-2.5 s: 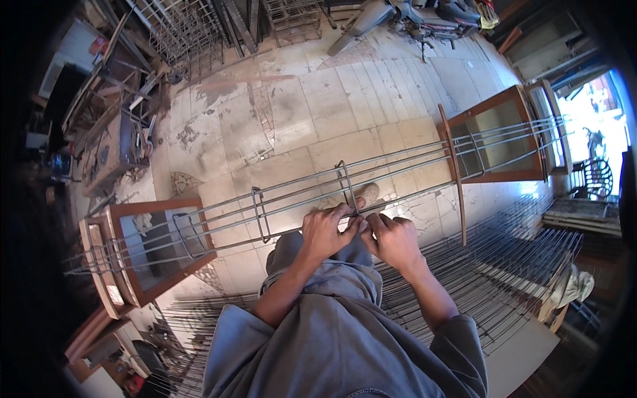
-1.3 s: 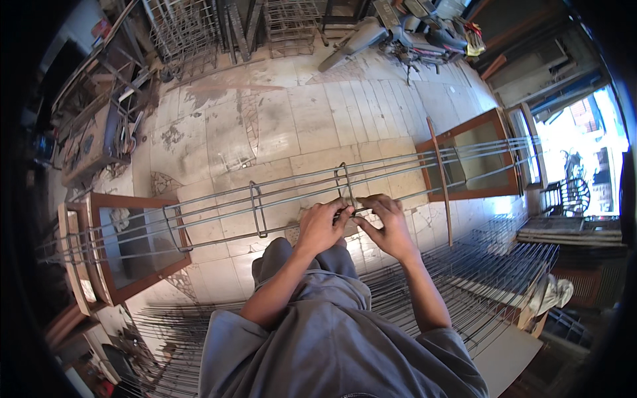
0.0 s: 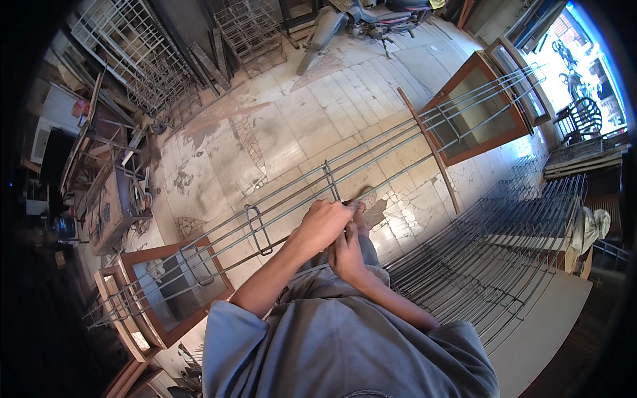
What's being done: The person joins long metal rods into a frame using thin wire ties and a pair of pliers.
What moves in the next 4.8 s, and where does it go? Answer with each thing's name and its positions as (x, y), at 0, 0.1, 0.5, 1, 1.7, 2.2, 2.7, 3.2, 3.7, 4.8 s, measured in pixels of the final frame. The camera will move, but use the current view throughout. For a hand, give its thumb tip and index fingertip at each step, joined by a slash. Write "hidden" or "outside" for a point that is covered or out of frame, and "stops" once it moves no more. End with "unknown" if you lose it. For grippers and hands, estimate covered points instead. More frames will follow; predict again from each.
long brown wooden stick: (432, 146) (432, 146) (432, 146) (432, 146) (432, 146) (427, 177) (405, 170) stops
left hand: (342, 219)/(345, 207) (343, 221)/(347, 208) (341, 215)/(337, 208) (336, 220)/(341, 207) (338, 229)/(342, 217) (337, 227)/(327, 205) (335, 219)/(333, 210) (335, 217)/(332, 211) (337, 218)/(333, 210) (334, 216)/(321, 211)
right hand: (331, 243)/(333, 222) (322, 243)/(325, 222) (342, 253)/(340, 237) (398, 236)/(400, 227) (438, 175)/(450, 156) (451, 180)/(441, 171) (423, 176)/(409, 166) (420, 177)/(405, 166) (420, 172)/(410, 164) (413, 176)/(403, 167)

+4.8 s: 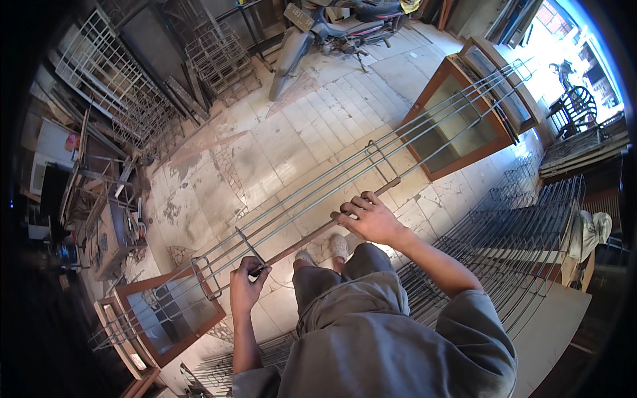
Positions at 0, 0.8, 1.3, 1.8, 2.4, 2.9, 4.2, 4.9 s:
long brown wooden stick: (333, 222) (330, 223) (327, 222) (330, 223) (480, 173) (503, 118) hidden hidden
black pliers with orange bands: hidden hidden hidden hidden (512, 121) (512, 121) (501, 178) (303, 269)
left hand: (270, 269)/(258, 264) (273, 266)/(265, 265) (274, 263)/(267, 260) (273, 266)/(264, 263) (265, 268)/(258, 263) (254, 309)/(236, 315) (286, 324)/(282, 319) (228, 267)/(214, 254)
right hand: (350, 224)/(338, 216) (346, 221)/(334, 214) (345, 218)/(336, 212) (351, 223)/(333, 213) (468, 196)/(462, 185) (518, 143)/(516, 139) (503, 175)/(500, 175) (386, 290)/(353, 275)

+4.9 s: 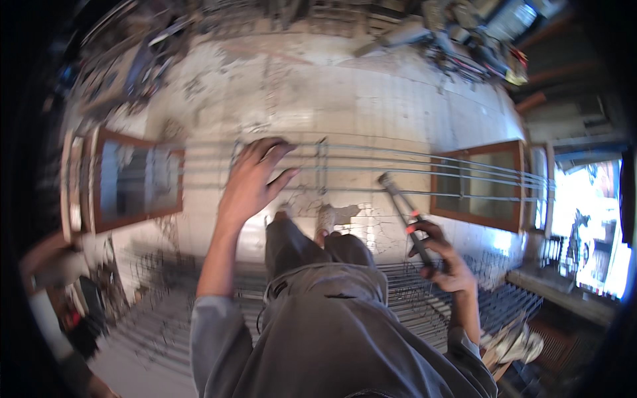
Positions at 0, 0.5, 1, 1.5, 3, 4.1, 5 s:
black pliers with orange bands: (410, 221) (394, 237) (363, 211) (315, 193) (312, 174) (315, 160) (329, 187)
left hand: (293, 171)/(289, 148) (298, 214)/(310, 194) (311, 211)/(322, 196) (328, 192)/(324, 199) (324, 205)/(326, 202) (330, 216)/(334, 200) (358, 250)/(385, 221)
right hand: (424, 276)/(414, 249) (359, 305)/(370, 280) (341, 313)/(363, 291) (312, 287)/(330, 275) (336, 268)/(348, 258) (392, 229)/(393, 231) (384, 245)/(387, 204)

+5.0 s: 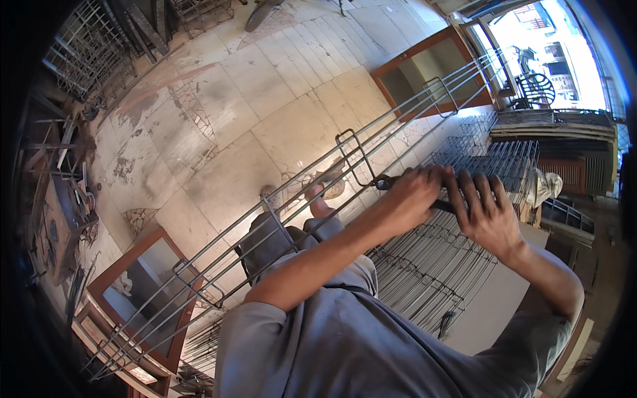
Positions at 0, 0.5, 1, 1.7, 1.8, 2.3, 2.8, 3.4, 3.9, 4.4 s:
black pliers with orange bands: (430, 196) (425, 196) (428, 207) (425, 200) (425, 199) (417, 222) (424, 231) (424, 213) (438, 183) (433, 176)
left hand: (430, 212)/(438, 178) (362, 138)/(349, 135) (358, 141)/(351, 137) (388, 162)/(369, 170) (389, 162)/(367, 170) (385, 183)/(374, 182) (376, 193)/(383, 189) (367, 200)/(383, 173) (367, 182)/(379, 160) (376, 178)/(394, 173)
right hand: (461, 202)/(453, 172) (465, 207)/(461, 176) (452, 217)/(459, 227) (452, 202)/(452, 210) (453, 206)/(451, 211) (442, 238)/(440, 238) (447, 246)/(446, 249) (452, 240)/(449, 234) (468, 204)/(465, 204) (469, 187)/(464, 182)

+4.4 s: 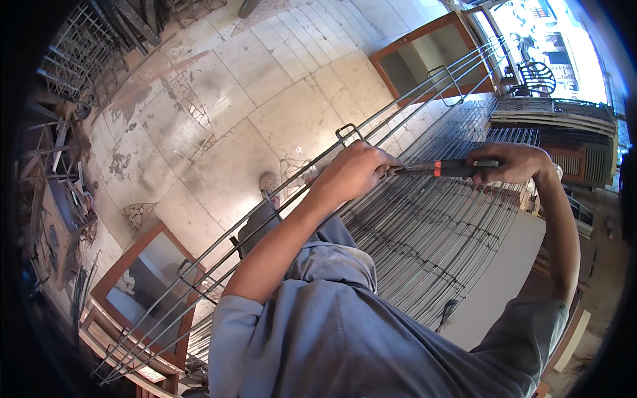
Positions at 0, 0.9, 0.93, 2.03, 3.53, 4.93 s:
black pliers with orange bands: (439, 168) (433, 186) (433, 186) (430, 187) (415, 196) (430, 159)
left hand: (380, 170)/(398, 165) (402, 197)/(403, 162) (405, 195)/(403, 162) (367, 138)/(345, 123) (375, 163)/(362, 187) (375, 165)/(373, 185)
right hand: (476, 181)/(470, 175) (470, 187)/(457, 183) (470, 187)/(457, 184) (450, 211)/(447, 185) (430, 213)/(430, 186) (456, 169)/(453, 149)

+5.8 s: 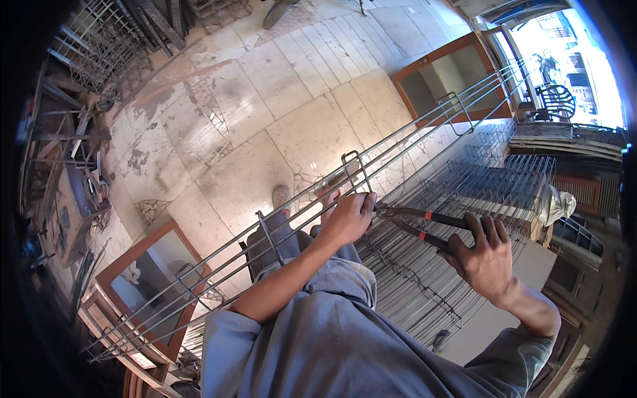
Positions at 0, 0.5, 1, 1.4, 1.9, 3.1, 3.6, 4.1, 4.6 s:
black pliers with orange bands: (426, 226) (425, 235) (427, 228) (427, 229) (433, 228) (410, 241) (399, 244) (404, 238) (424, 242)
left hand: (375, 194)/(364, 211) (372, 212)/(368, 199) (423, 231)/(431, 213) (422, 235)/(436, 209) (424, 227)/(433, 207) (361, 231)/(365, 203) (360, 198)/(361, 194) (379, 196)/(366, 189) (399, 190)/(391, 187)
right hand: (448, 252)/(457, 238) (449, 239)/(449, 255) (454, 249)/(452, 225) (442, 252)/(450, 227) (448, 255)/(453, 223) (443, 247)/(415, 268) (407, 272)/(408, 247) (421, 261)/(419, 244) (435, 266)/(431, 263)

